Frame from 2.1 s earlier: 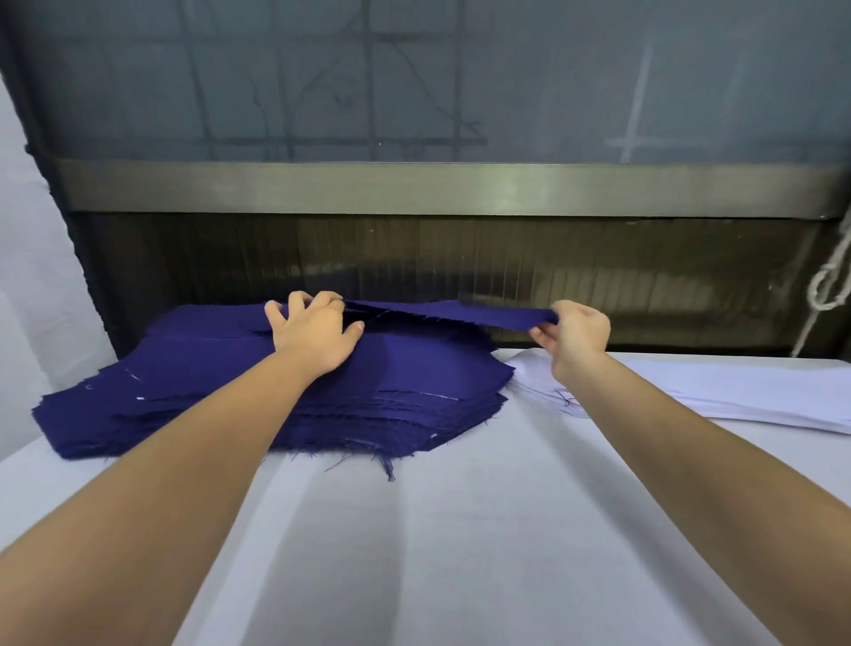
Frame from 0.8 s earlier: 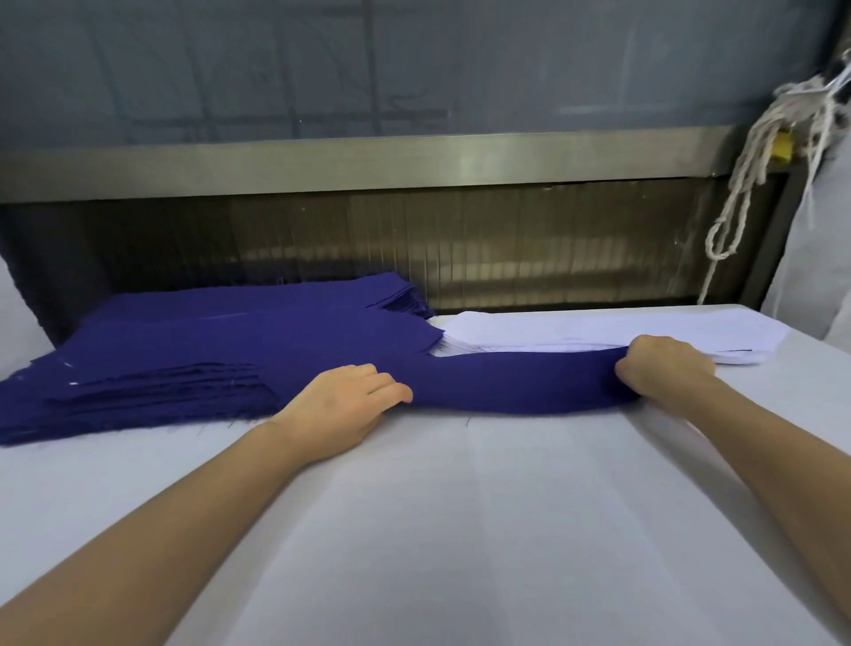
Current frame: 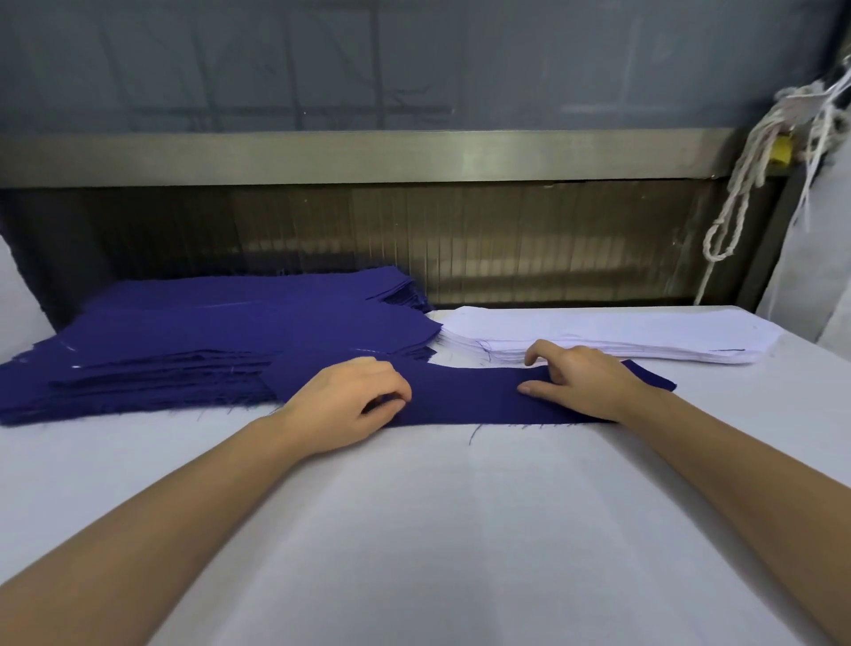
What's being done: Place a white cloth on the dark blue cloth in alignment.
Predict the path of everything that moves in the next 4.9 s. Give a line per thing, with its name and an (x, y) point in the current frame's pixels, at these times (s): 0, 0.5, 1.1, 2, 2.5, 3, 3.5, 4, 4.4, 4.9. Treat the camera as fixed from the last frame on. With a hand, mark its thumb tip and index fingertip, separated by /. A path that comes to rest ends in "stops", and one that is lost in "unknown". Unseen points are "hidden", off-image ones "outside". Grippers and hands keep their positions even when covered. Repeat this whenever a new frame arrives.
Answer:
dark blue cloth strip: (472, 396) (479, 404) (491, 414) (500, 422) stops
white cloth strip: hidden hidden hidden hidden hidden (600, 320) (606, 316) (602, 317) (601, 318) (544, 313)
left hand: (400, 398)/(407, 399) (412, 417)/(428, 404) (427, 424)/(443, 402) (475, 378)/(476, 376) (484, 380)/(486, 378) (476, 341)/(479, 313) (460, 292)/(452, 271) (454, 302)/(458, 302) (438, 286)/(449, 291) (397, 281)/(399, 286)
right hand: (517, 380)/(528, 362) (531, 368)/(539, 355) (549, 371)/(575, 372) (487, 317)/(482, 324) (493, 318)/(484, 318) (493, 297)/(490, 304) (494, 288)/(490, 290) (493, 295)/(490, 293) (550, 283)/(546, 277) (598, 312)/(598, 300)

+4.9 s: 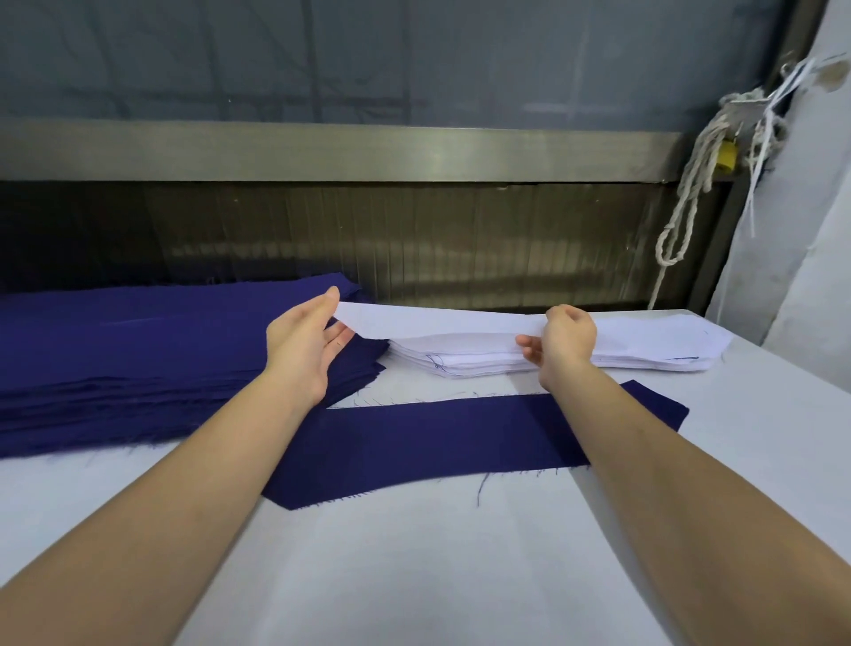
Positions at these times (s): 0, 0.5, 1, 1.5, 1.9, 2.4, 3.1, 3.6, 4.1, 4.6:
white cloth strip: (499, 324) (447, 333) (448, 407) (447, 432) (449, 427) (453, 432) (458, 439) stops
left hand: (336, 292)/(338, 297) (302, 336)/(299, 312) (281, 389)/(285, 376) (278, 422)/(283, 407) (264, 410)/(280, 400) (267, 440)/(287, 419) (275, 434)/(294, 416) (275, 448)/(296, 438) (277, 450)/(296, 440) (272, 451)/(288, 440)
right hand: (555, 321)/(554, 308) (552, 335)/(558, 302) (593, 393)/(580, 362) (608, 392)/(595, 375) (617, 396)/(604, 381) (622, 392)/(606, 362) (644, 385)/(622, 372) (649, 392)/(625, 390) (658, 390)/(628, 384) (652, 401)/(634, 379)

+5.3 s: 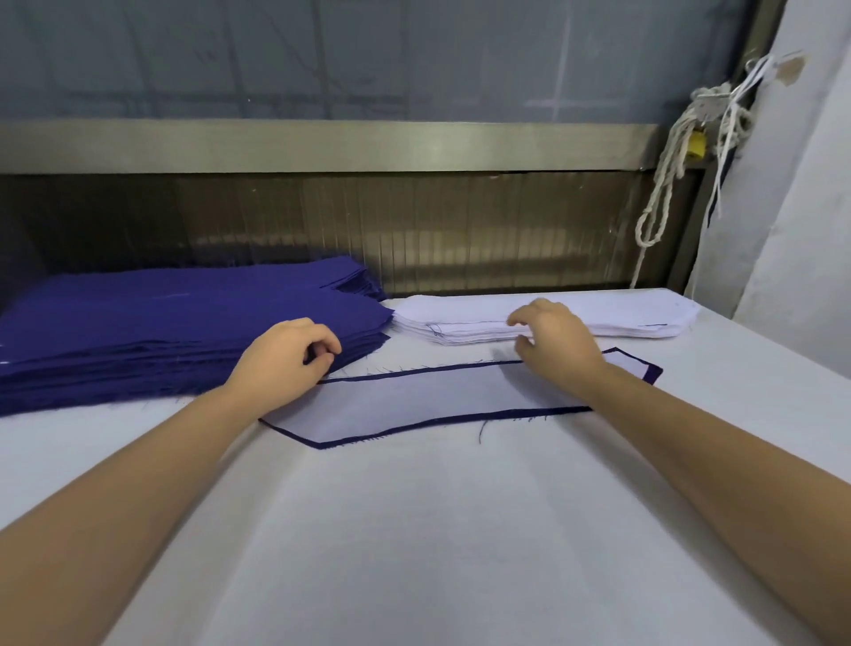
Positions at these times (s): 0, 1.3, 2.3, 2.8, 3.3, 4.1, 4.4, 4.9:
white cloth strip: (565, 304) (548, 301) (485, 300) (459, 333) (455, 382) (450, 367) (451, 388) (453, 380)
left hand: (327, 351)/(339, 349) (433, 275)/(430, 257) (364, 289)/(359, 267) (300, 336)/(321, 322) (274, 364)/(311, 351) (280, 357)/(290, 350) (276, 386)/(291, 375) (271, 381)/(288, 375)
right hand: (523, 331)/(510, 315) (455, 272)/(450, 277) (527, 298)/(527, 287) (568, 323)/(567, 295) (601, 347)/(564, 318) (587, 336)/(577, 343) (592, 333)/(579, 334) (613, 334)/(586, 338)

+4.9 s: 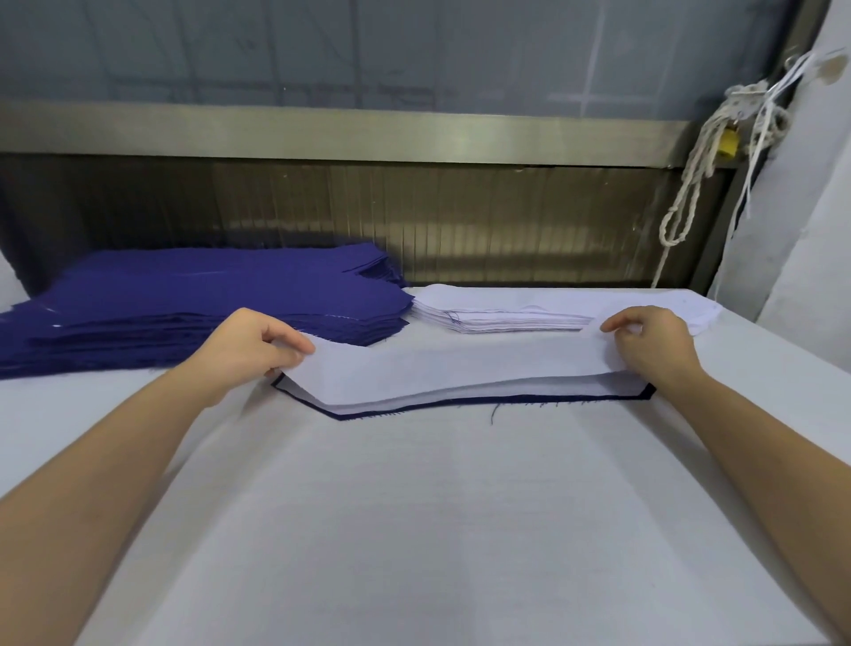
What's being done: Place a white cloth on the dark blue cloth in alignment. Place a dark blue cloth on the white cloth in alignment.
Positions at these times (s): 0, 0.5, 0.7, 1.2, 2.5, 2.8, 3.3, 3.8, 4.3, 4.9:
white cloth strip: (468, 365) (469, 373) (469, 373) (470, 374) (464, 386) stops
dark blue cloth strip: hidden hidden hidden hidden hidden (230, 256) (230, 256) (230, 255) (232, 253) (301, 244)
left hand: (297, 356)/(313, 351) (315, 368)/(325, 364) (312, 372)/(323, 366) (313, 376)/(326, 364) (313, 330)/(321, 328) (311, 282)/(310, 268) (312, 274)/(307, 256) (315, 281)/(301, 257) (316, 278)/(302, 252) (295, 273)/(277, 269)
right hand: (630, 329)/(602, 331) (638, 339)/(607, 341) (638, 341)/(606, 342) (635, 344)/(613, 351) (504, 332)/(492, 320) (400, 289)/(384, 268) (353, 263)/(341, 260) (346, 253)/(348, 256) (346, 228)/(337, 232) (413, 232)/(400, 229)

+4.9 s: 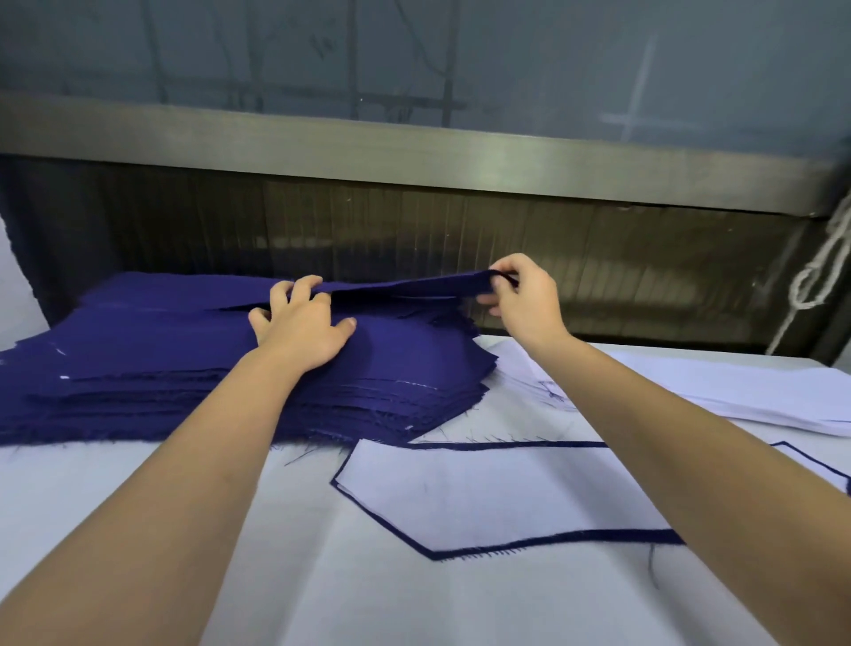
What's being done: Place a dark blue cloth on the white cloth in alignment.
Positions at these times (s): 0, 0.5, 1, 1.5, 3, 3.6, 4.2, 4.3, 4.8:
dark blue cloth strip: (372, 289) (479, 334) (574, 409) (578, 442) (615, 507) (625, 515) (633, 509) (630, 520) (621, 512)
left hand: (353, 316)/(330, 309) (375, 349)/(361, 322) (369, 445)/(383, 409) (339, 406)/(335, 368) (366, 386)/(364, 408) (358, 443)/(387, 446) (379, 451)/(398, 453) (381, 460)/(398, 461) (376, 470)/(391, 460)
right hand: (501, 277)/(488, 275) (621, 326)/(615, 324) (731, 397)/(710, 384) (751, 419)/(717, 400) (761, 440)/(736, 456) (787, 448)/(759, 461) (810, 438)/(795, 450) (804, 446)/(788, 454) (798, 447)/(785, 443)

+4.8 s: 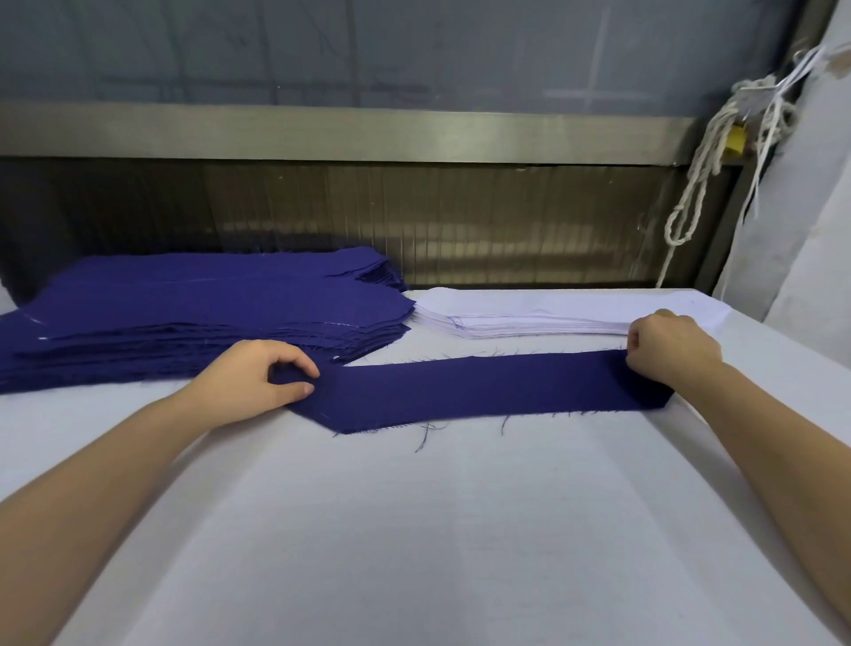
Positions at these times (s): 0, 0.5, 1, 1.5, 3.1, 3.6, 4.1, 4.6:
dark blue cloth strip: (475, 388) (472, 389) (468, 388) (469, 389) (364, 319) (259, 299) (236, 300) (241, 299)
left hand: (309, 389)/(318, 378) (311, 390)/(337, 360) (305, 378)/(321, 348) (313, 393)/(313, 355) (181, 279)/(185, 278) (59, 284)/(38, 281) (30, 302)/(10, 281) (141, 292)/(144, 267)
right hand: (643, 347)/(638, 347) (616, 343)/(634, 349) (611, 337)/(619, 336) (610, 343)/(619, 342) (495, 302)/(496, 299) (379, 279)/(384, 272) (363, 286)/(373, 271) (412, 303)/(405, 285)

